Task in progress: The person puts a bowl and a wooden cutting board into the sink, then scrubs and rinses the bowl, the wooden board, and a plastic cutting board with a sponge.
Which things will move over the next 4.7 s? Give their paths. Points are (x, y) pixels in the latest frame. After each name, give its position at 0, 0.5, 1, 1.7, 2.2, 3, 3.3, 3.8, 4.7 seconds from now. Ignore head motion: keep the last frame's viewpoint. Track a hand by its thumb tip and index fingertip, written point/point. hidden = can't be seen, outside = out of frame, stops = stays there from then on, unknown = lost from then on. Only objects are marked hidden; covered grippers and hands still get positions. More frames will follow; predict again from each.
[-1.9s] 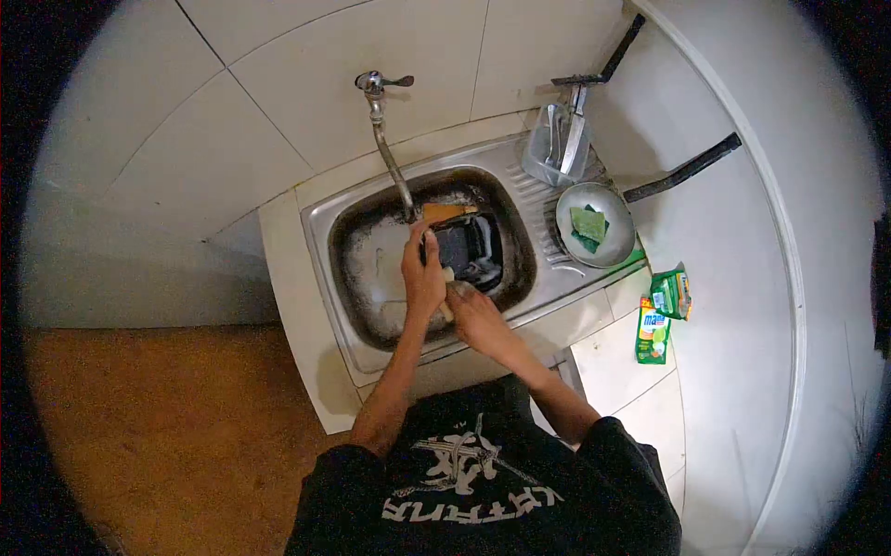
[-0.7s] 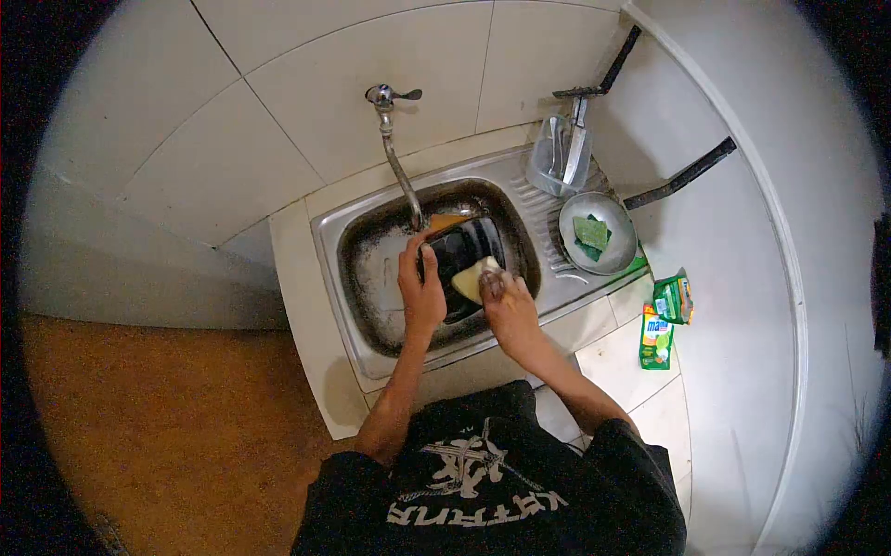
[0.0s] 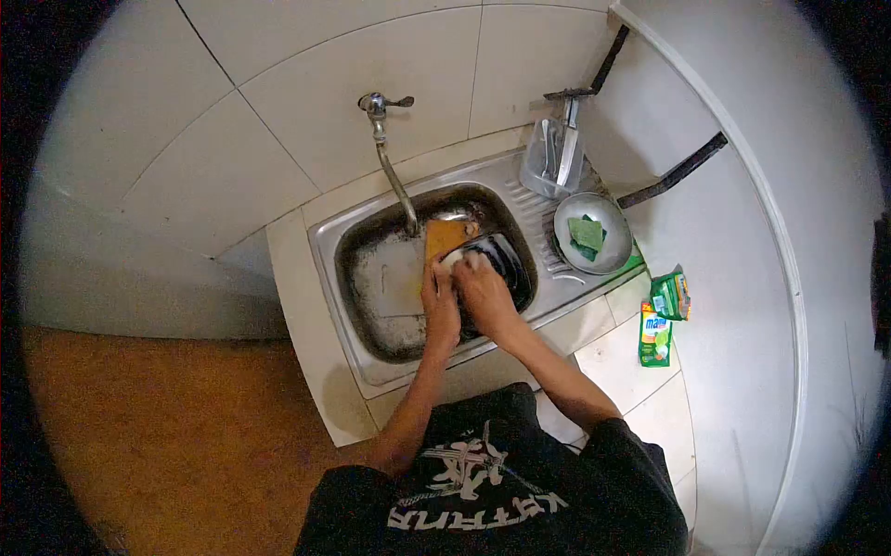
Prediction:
black square bowl: (487, 272) (463, 268) (475, 264) (474, 261) (449, 282) (395, 286) (392, 287) (402, 280) (462, 232)
yellow sponge: (455, 261) (468, 277) (456, 296) (452, 295) (548, 283) (602, 238) stops
left hand: (437, 263)/(449, 257) (426, 267)/(426, 252) (424, 259)/(438, 246) (418, 258)/(426, 240) (406, 273)/(409, 271) (368, 271)/(364, 272) (363, 274)/(359, 278) (367, 261)/(369, 269) (431, 218)/(426, 217)
right hand: (465, 282)/(461, 268) (478, 284)/(478, 265) (458, 299)/(456, 288) (459, 303)/(455, 293) (554, 283)/(559, 273) (398, 255)/(404, 259) (388, 226)/(387, 229) (416, 261)/(419, 261) (496, 246)/(493, 210)

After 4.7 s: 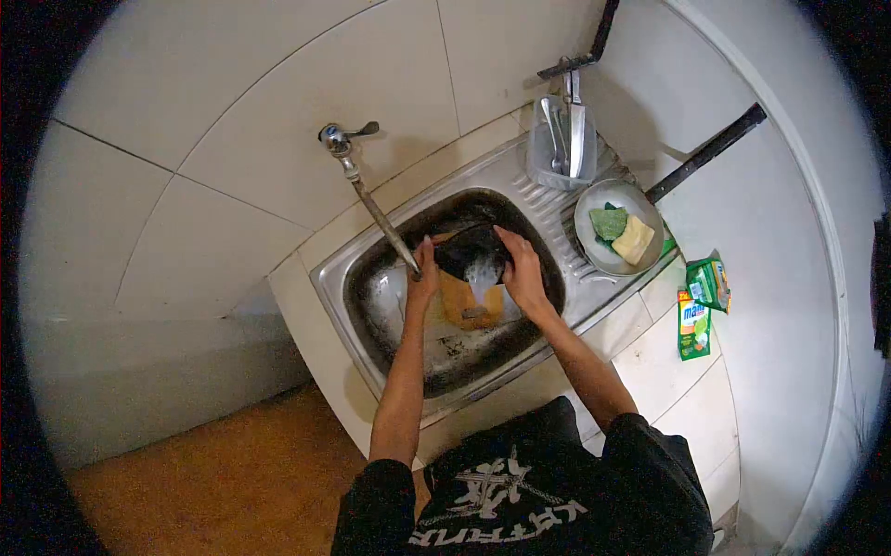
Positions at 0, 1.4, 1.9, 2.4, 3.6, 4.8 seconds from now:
black square bowl: (472, 254) (432, 292) (458, 267) (402, 300) (434, 286) (443, 298)
light green scouring pad: (607, 222) (607, 222) (607, 222) (607, 222) (620, 217) (628, 231)
left hand: (435, 243)/(430, 238) (393, 282)/(389, 267) (426, 244)/(420, 233) (366, 308)/(382, 290) (385, 270)/(407, 275) (395, 298)/(418, 297)
right hand: (513, 265)/(502, 227) (453, 249)/(443, 256) (489, 238)/(484, 236) (411, 280)/(412, 265) (621, 232)/(623, 217) (642, 199)/(632, 217)

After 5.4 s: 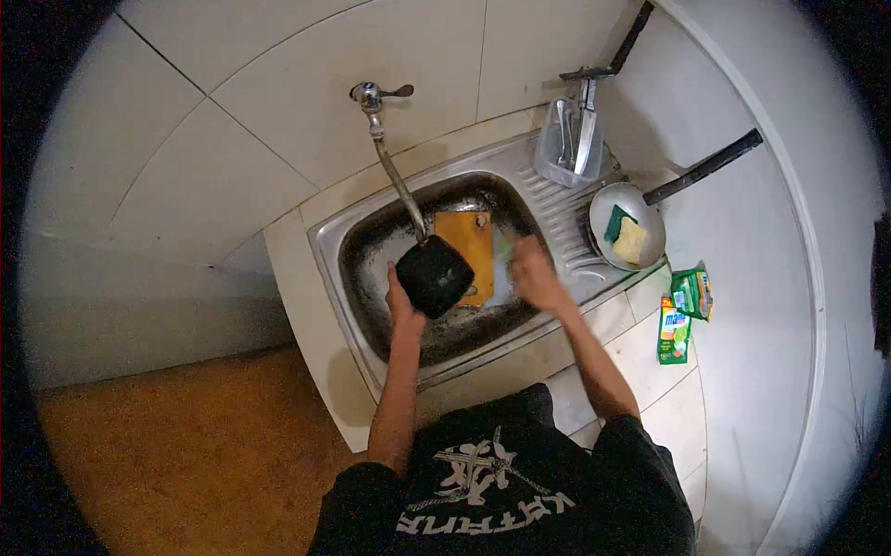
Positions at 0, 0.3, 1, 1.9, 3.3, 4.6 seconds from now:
light green scouring pad: (507, 249) (456, 275) (456, 271) (461, 277) stops
left hand: (390, 266)/(414, 264) (399, 268)/(415, 281) (405, 268)/(422, 283) (409, 266)/(427, 281) (410, 266)/(420, 287) (403, 269)/(415, 285)
right hand: (511, 264)/(513, 246) (462, 275)/(462, 261) (464, 276)/(468, 272) (469, 282)/(471, 276) (470, 289)/(468, 282) (477, 287)/(473, 279)

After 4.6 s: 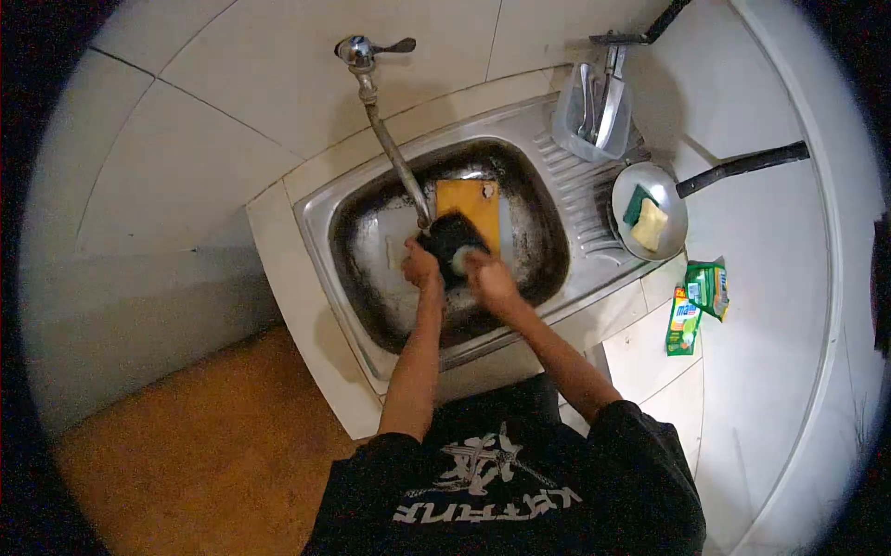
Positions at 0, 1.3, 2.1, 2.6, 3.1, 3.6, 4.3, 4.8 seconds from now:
light green scouring pad: (464, 259) (460, 266) (459, 264) (458, 266) (461, 276) (466, 261) (461, 267) (457, 266)
right hand: (482, 266)/(477, 257) (473, 276)/(464, 262) (473, 280)/(466, 267) (471, 278)/(464, 268) (472, 284)/(464, 276) (479, 274)/(473, 262) (475, 279)/(469, 268) (470, 280)/(467, 270)

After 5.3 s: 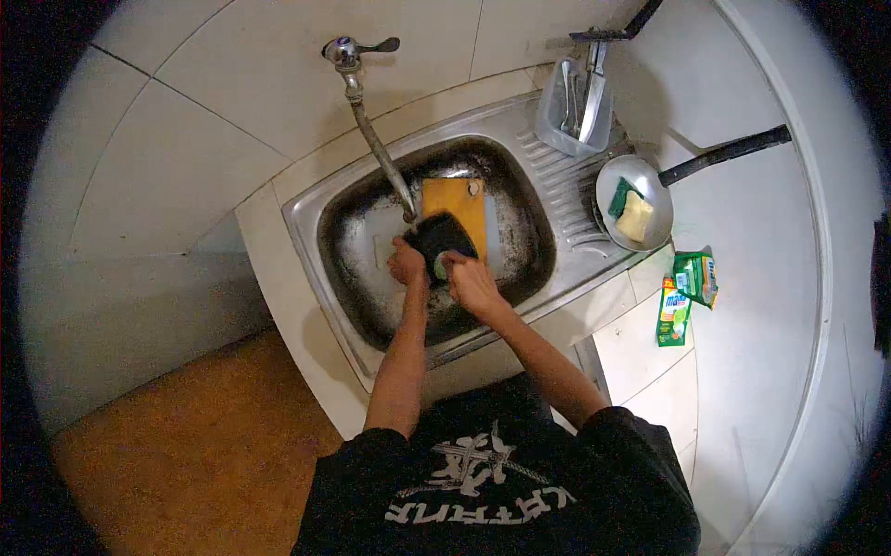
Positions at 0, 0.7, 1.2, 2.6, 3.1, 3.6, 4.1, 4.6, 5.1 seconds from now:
black square bowl: (440, 246) (439, 247) (439, 247) (442, 245) (442, 246) (433, 251) (401, 235) (382, 239) (390, 225)
light green scouring pad: (443, 264) (445, 273) (435, 256) (443, 262) (445, 256) (575, 214) (611, 205) stops
left hand: (402, 236)/(403, 256) (402, 240)/(396, 247) (400, 235)/(399, 257) (397, 233)/(409, 255) (400, 239)/(406, 256) (390, 237)/(391, 254) (355, 233)/(368, 250) (335, 239)/(350, 247) (357, 214)/(375, 226)
right hand: (459, 279)/(454, 267) (460, 284)/(456, 278) (448, 257)/(447, 253) (453, 267)/(451, 260) (450, 258)/(450, 251) (569, 211)/(575, 201) (543, 202)/(545, 189) (395, 198)/(399, 201) (408, 223)/(418, 188)

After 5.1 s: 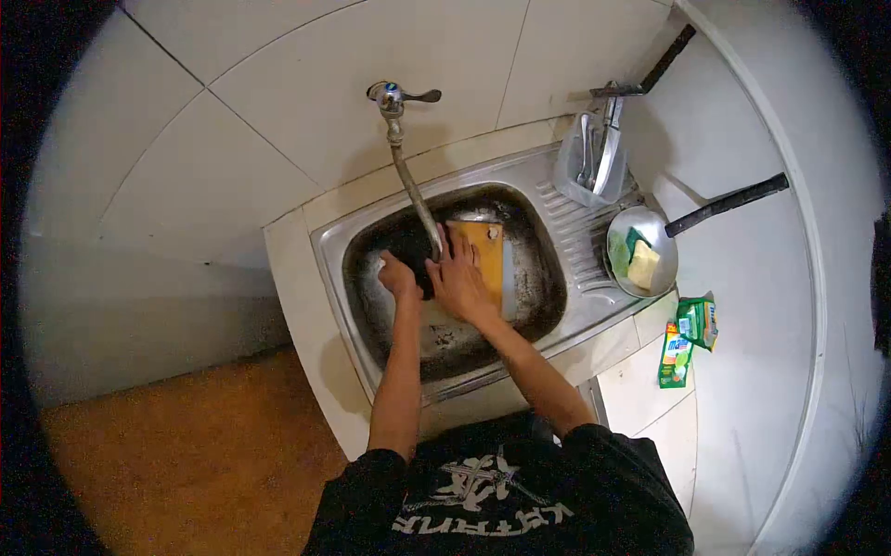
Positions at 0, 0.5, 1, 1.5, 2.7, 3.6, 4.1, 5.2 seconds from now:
black square bowl: (415, 261) (413, 273) (424, 269) (456, 270) (401, 283) (479, 263) (454, 278) (411, 263)
left hand: (384, 248)/(399, 261) (366, 268)/(383, 262) (379, 254)/(393, 246) (409, 238)/(425, 241) (369, 280)/(382, 269) (426, 236)/(442, 227) (412, 243)/(432, 247) (388, 260)/(386, 247)
right hand: (433, 262)/(444, 230) (445, 240)/(444, 242) (455, 244)/(461, 247) (491, 251)/(471, 252) (418, 258)/(420, 246) (510, 272)/(514, 245) (485, 274)/(484, 271) (426, 240)/(432, 228)

